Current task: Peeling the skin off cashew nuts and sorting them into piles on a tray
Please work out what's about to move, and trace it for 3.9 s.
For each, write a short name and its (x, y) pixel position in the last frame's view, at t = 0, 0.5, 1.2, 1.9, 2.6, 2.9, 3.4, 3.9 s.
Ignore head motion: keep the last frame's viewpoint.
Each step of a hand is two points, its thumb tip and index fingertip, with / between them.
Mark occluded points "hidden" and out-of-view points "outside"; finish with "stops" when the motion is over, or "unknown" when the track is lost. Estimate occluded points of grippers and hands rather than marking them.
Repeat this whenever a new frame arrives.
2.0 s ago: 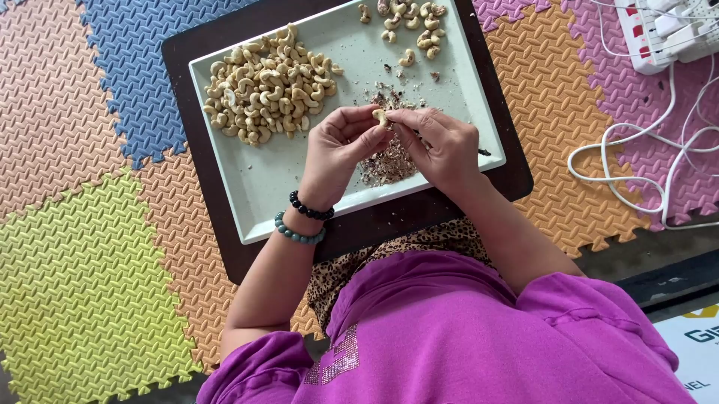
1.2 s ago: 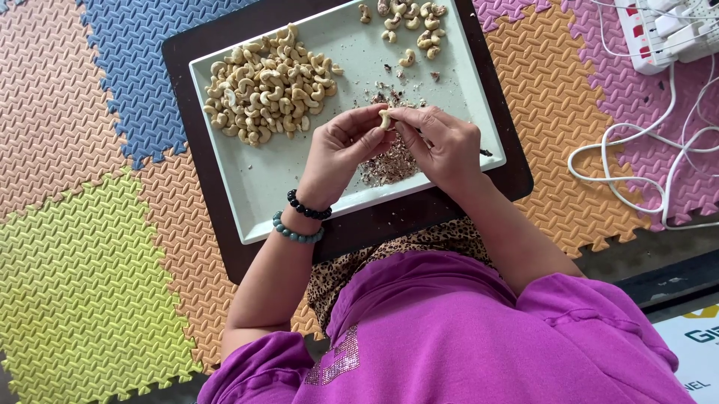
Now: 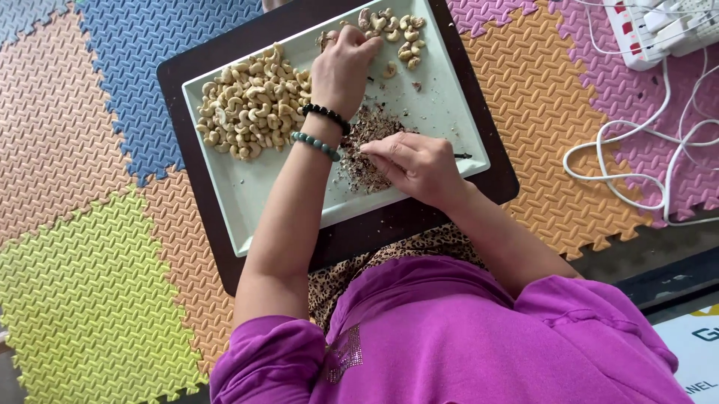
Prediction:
left hand: (369, 49)/(382, 41) (354, 113)/(355, 100) (370, 147)/(365, 123) (354, 132)/(360, 123) (358, 137)/(363, 127) (357, 138)/(363, 129) (359, 142)/(363, 134) (362, 144)/(363, 134)
right hand: (375, 157)/(365, 147) (396, 130)/(385, 113) (381, 137)/(372, 128) (379, 140)/(374, 132) (381, 140)/(375, 137) (380, 142)/(374, 137) (378, 145)/(373, 142) (378, 148)/(372, 142)

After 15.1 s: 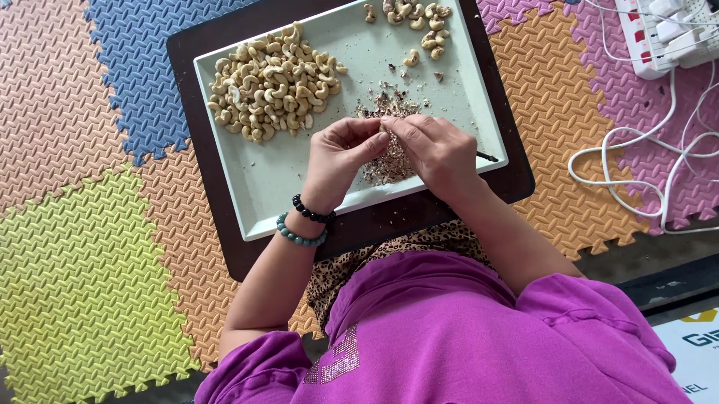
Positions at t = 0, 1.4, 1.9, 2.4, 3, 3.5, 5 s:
cashew nut: (411, 58) (411, 58) (411, 58) (411, 58) (411, 58) hidden (391, 121)
left hand: (385, 137)/(378, 123) (381, 130)/(381, 114) (387, 133)/(379, 118) (385, 135)/(370, 110) (332, 110)/(333, 97) (415, 72)/(422, 59) (386, 138)/(381, 113)
right hand: (400, 131)/(386, 119) (395, 133)/(390, 115) (402, 127)/(391, 114) (401, 129)/(393, 117) (393, 137)/(385, 129) (381, 160)/(374, 151) (401, 133)/(393, 123)

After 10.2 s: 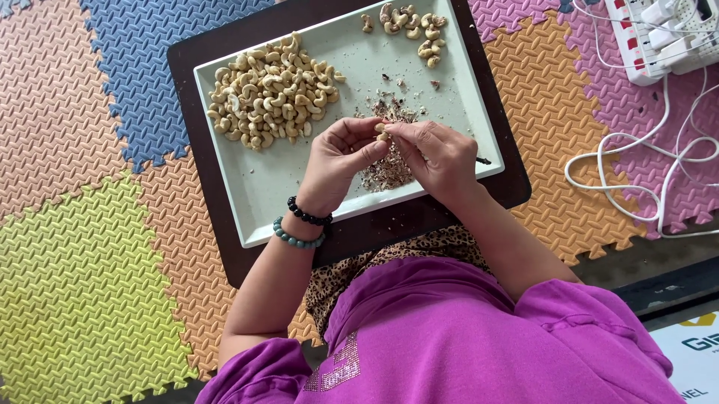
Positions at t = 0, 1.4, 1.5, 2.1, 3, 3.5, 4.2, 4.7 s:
left hand: (385, 145)/(377, 121) (380, 141)/(379, 119) (382, 143)/(381, 122) (382, 142)/(380, 120) (386, 146)/(379, 117) (390, 146)/(378, 120) (363, 123)/(374, 120) (372, 128)/(379, 133)

